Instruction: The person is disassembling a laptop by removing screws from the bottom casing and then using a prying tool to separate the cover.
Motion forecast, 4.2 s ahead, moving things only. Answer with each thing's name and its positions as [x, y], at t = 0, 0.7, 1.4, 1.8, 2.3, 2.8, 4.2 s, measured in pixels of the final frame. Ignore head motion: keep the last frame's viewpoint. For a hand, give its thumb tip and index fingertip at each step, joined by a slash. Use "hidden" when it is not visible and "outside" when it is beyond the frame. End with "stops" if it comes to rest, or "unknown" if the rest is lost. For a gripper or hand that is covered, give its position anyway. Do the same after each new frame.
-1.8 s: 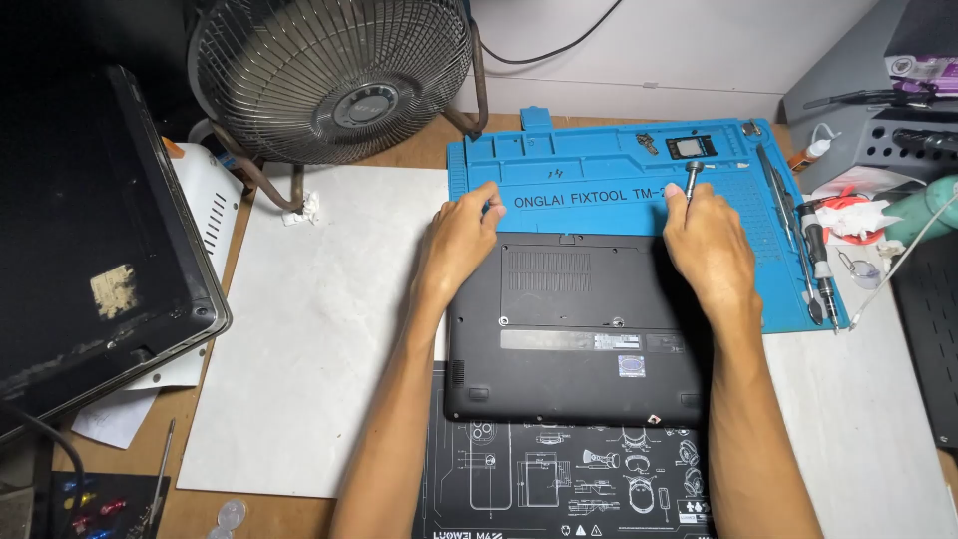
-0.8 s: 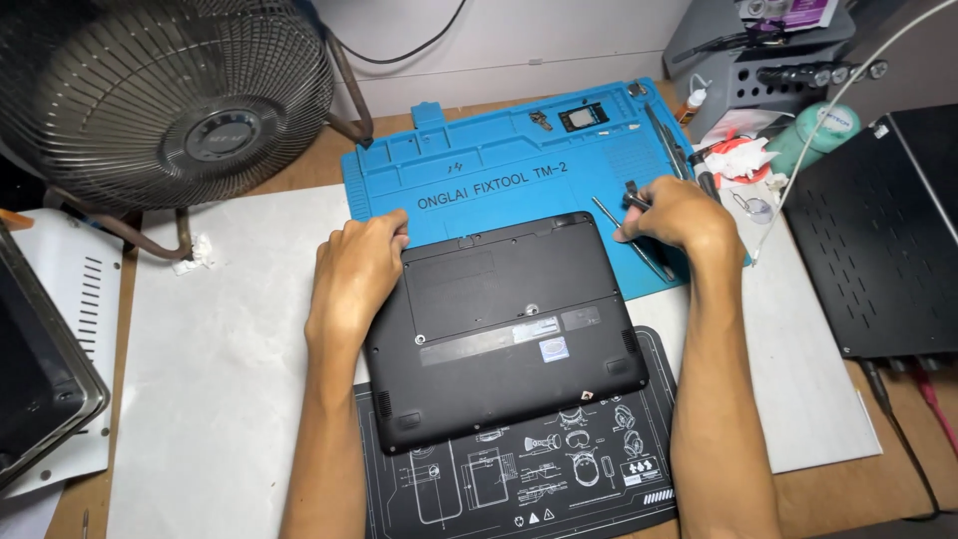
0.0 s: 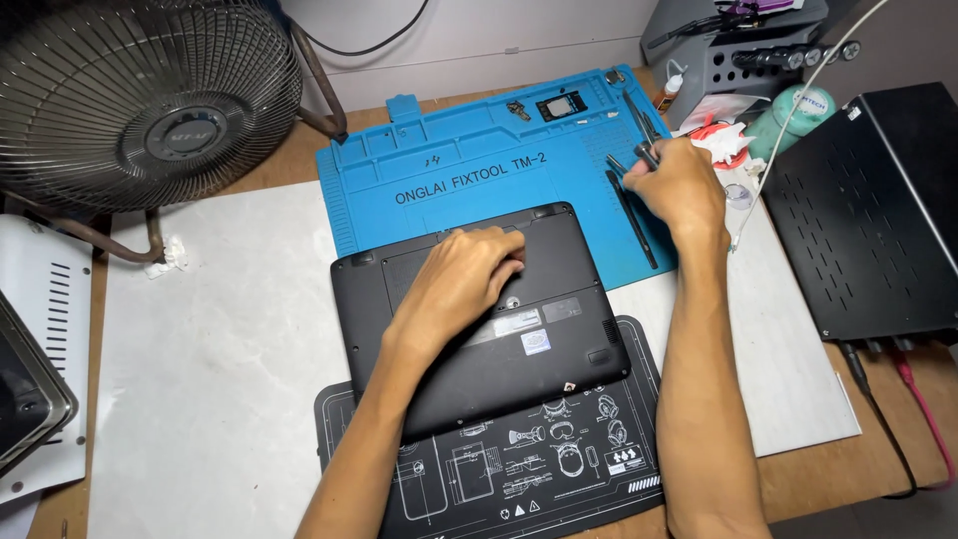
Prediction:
black precision screwdriver with silver cap: [648, 156] [565, 161] [494, 187] [497, 189] [486, 161] [441, 143] [358, 227]
metal tweezers: [627, 180] [636, 191] [645, 203] stops
left hand: [511, 267]/[521, 266] [496, 221]/[496, 222] [452, 205]/[470, 208] [456, 205]/[476, 204] [364, 193]/[379, 183] [328, 217]/[341, 227] [371, 261]/[378, 244]
right hand: [636, 179]/[638, 183] [521, 190]/[523, 179] [456, 216]/[454, 204] [476, 210]/[472, 201] [476, 172]/[484, 179] [429, 155]/[435, 157] [346, 253]/[359, 233]

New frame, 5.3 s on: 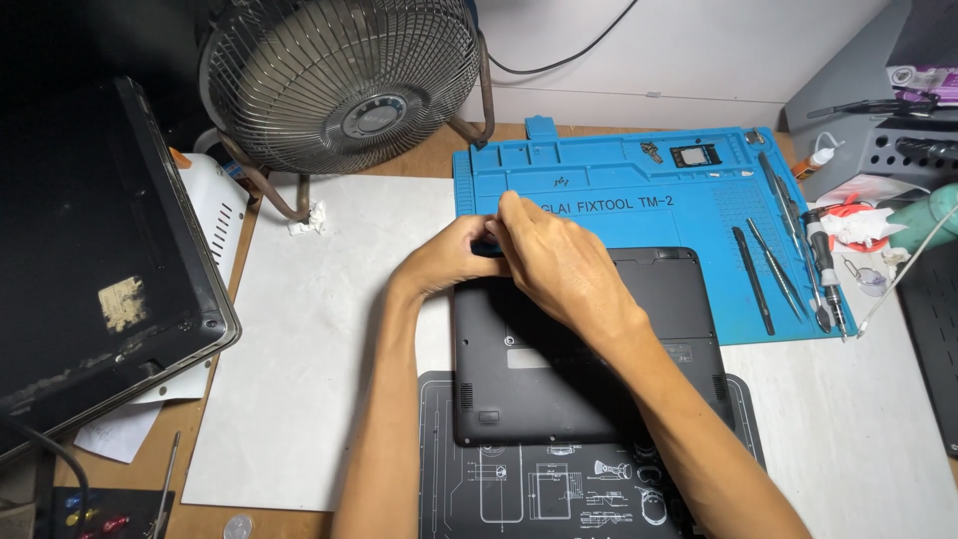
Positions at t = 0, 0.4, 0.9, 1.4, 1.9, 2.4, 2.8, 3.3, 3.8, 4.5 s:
left hand: [525, 274]/[523, 248] [519, 261]/[529, 221] [527, 271]/[519, 255] [519, 271]/[531, 248] [526, 273]/[534, 240] [526, 273]/[535, 248] [515, 270]/[528, 242] [520, 271]/[531, 246] [497, 244]/[512, 234] [500, 253]/[509, 246]
right hand: [502, 233]/[509, 241] [505, 231]/[513, 242] [509, 235]/[516, 247] [507, 257]/[514, 250] [511, 244]/[521, 248] [511, 249]/[517, 245] [503, 245]/[515, 246] [507, 254]/[513, 242] [511, 240]/[519, 233] [503, 250]/[512, 239]

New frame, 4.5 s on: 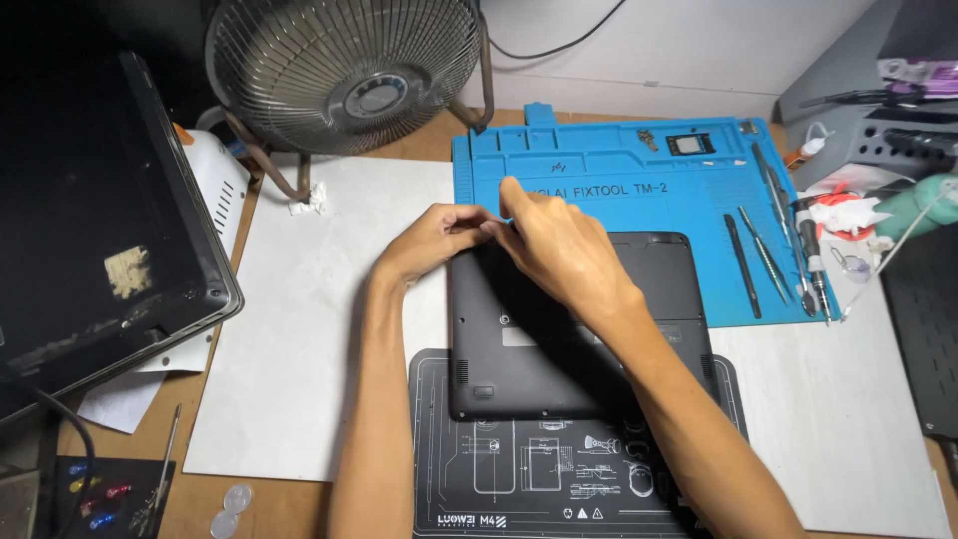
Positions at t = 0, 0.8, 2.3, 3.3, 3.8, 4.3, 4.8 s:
black precision screwdriver with silver cap: [521, 220] [523, 221] [526, 217] [597, 286] [658, 479] [654, 491] [665, 469]
left hand: [499, 235]/[509, 229] [500, 250]/[507, 238] [513, 252]/[510, 242] [541, 229]/[527, 237] [571, 235]/[552, 240] [570, 229]/[560, 233] [567, 221]/[555, 231]
right hand: [502, 230]/[511, 220] [516, 231]/[518, 214] [524, 235]/[516, 206] [555, 280]/[572, 338] [640, 453]/[611, 427] [639, 454]/[606, 432] [648, 442]/[640, 448]

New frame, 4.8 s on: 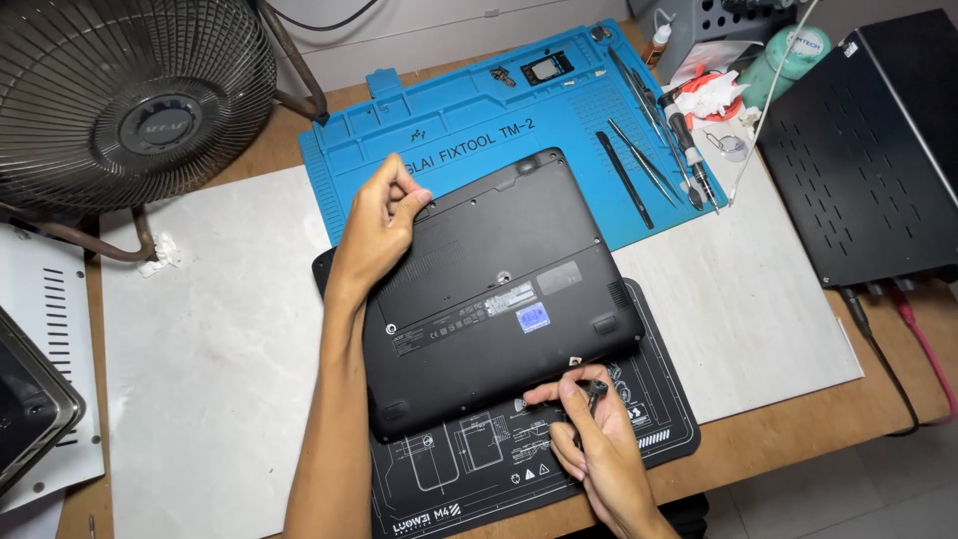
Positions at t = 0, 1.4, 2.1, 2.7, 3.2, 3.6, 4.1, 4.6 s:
black laptop: [479, 295] [438, 283] [439, 286] [468, 283] [567, 290] [590, 296] [558, 251] [556, 241]
black precision screwdriver with silver cap: [590, 404] [602, 359] [605, 361] [615, 341] [694, 199] [598, 145] [533, 124] [523, 125]
left hand: [424, 191]/[411, 206] [367, 172]/[350, 189] [368, 172]/[350, 190] [387, 188]/[367, 208] [465, 275]/[445, 288] [570, 391]/[556, 409] [578, 350]/[562, 367] [551, 311]/[539, 324]
right hand: [568, 384]/[563, 392] [562, 349]/[587, 373] [562, 353]/[585, 379] [591, 328]/[588, 344] [653, 195]/[654, 207] [551, 174]/[603, 181] [497, 161]/[543, 160] [496, 156]/[562, 134]

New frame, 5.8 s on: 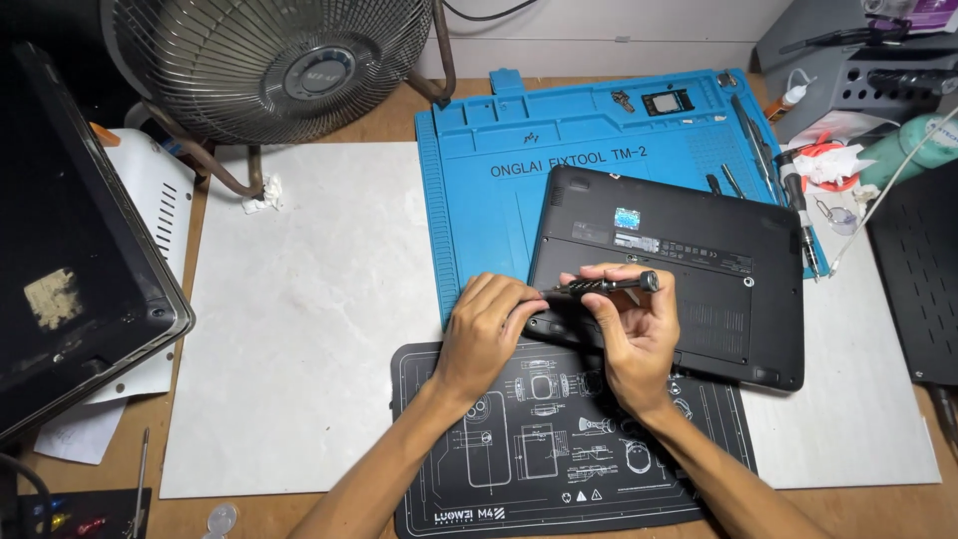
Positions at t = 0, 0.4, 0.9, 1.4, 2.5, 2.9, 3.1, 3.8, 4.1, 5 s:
black precision screwdriver with silver cap: [602, 286] [594, 288] [595, 287] [574, 305] [539, 318] [542, 302] [542, 302] [546, 308] [557, 299] [573, 205]
left hand: [546, 302]/[539, 304] [542, 299]/[540, 299] [545, 303]/[543, 302] [528, 284]/[542, 282] [530, 285]/[546, 281] [528, 285]/[545, 281] [529, 284]/[548, 281] [528, 284]/[547, 280] [526, 276]/[540, 271] [527, 217]/[551, 208]
right hand: [586, 291]/[610, 278] [579, 295]/[599, 279] [580, 299]/[641, 260] [558, 320]/[596, 298] [529, 337]/[542, 319] [539, 321]/[546, 297] [539, 321]/[552, 298] [537, 321]/[555, 298] [551, 317]/[576, 281] [561, 223]/[562, 199]

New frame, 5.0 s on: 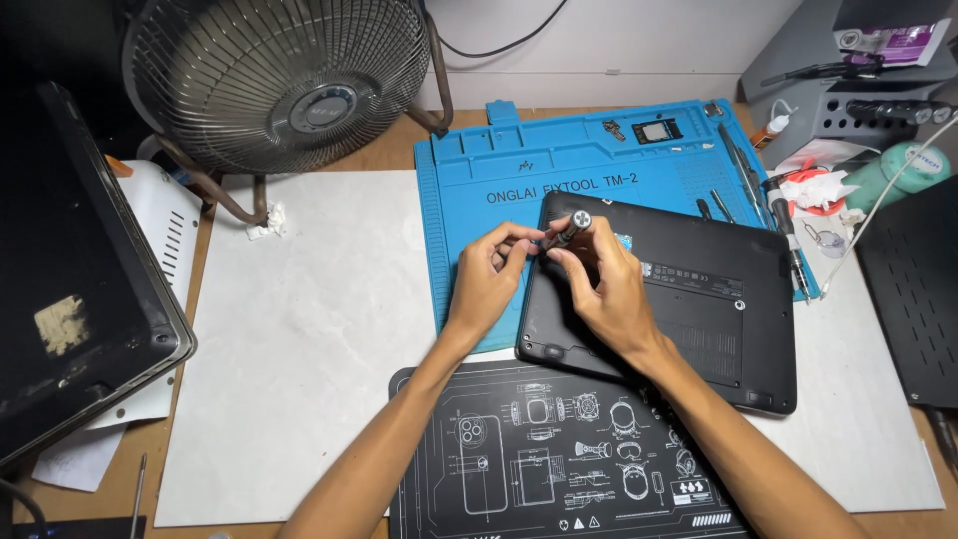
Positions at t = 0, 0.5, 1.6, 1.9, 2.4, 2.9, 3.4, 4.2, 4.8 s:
left hand: [522, 244]/[544, 235] [525, 245]/[542, 228] [531, 254]/[548, 225] [535, 256]/[547, 225] stops
right hand: [553, 249]/[554, 227] [556, 255]/[558, 235] [547, 260]/[574, 227] [552, 258]/[580, 223] [557, 254]/[591, 210] [550, 257]/[580, 218] [549, 257]/[573, 217] [547, 261]/[562, 221] [545, 257]/[568, 216]

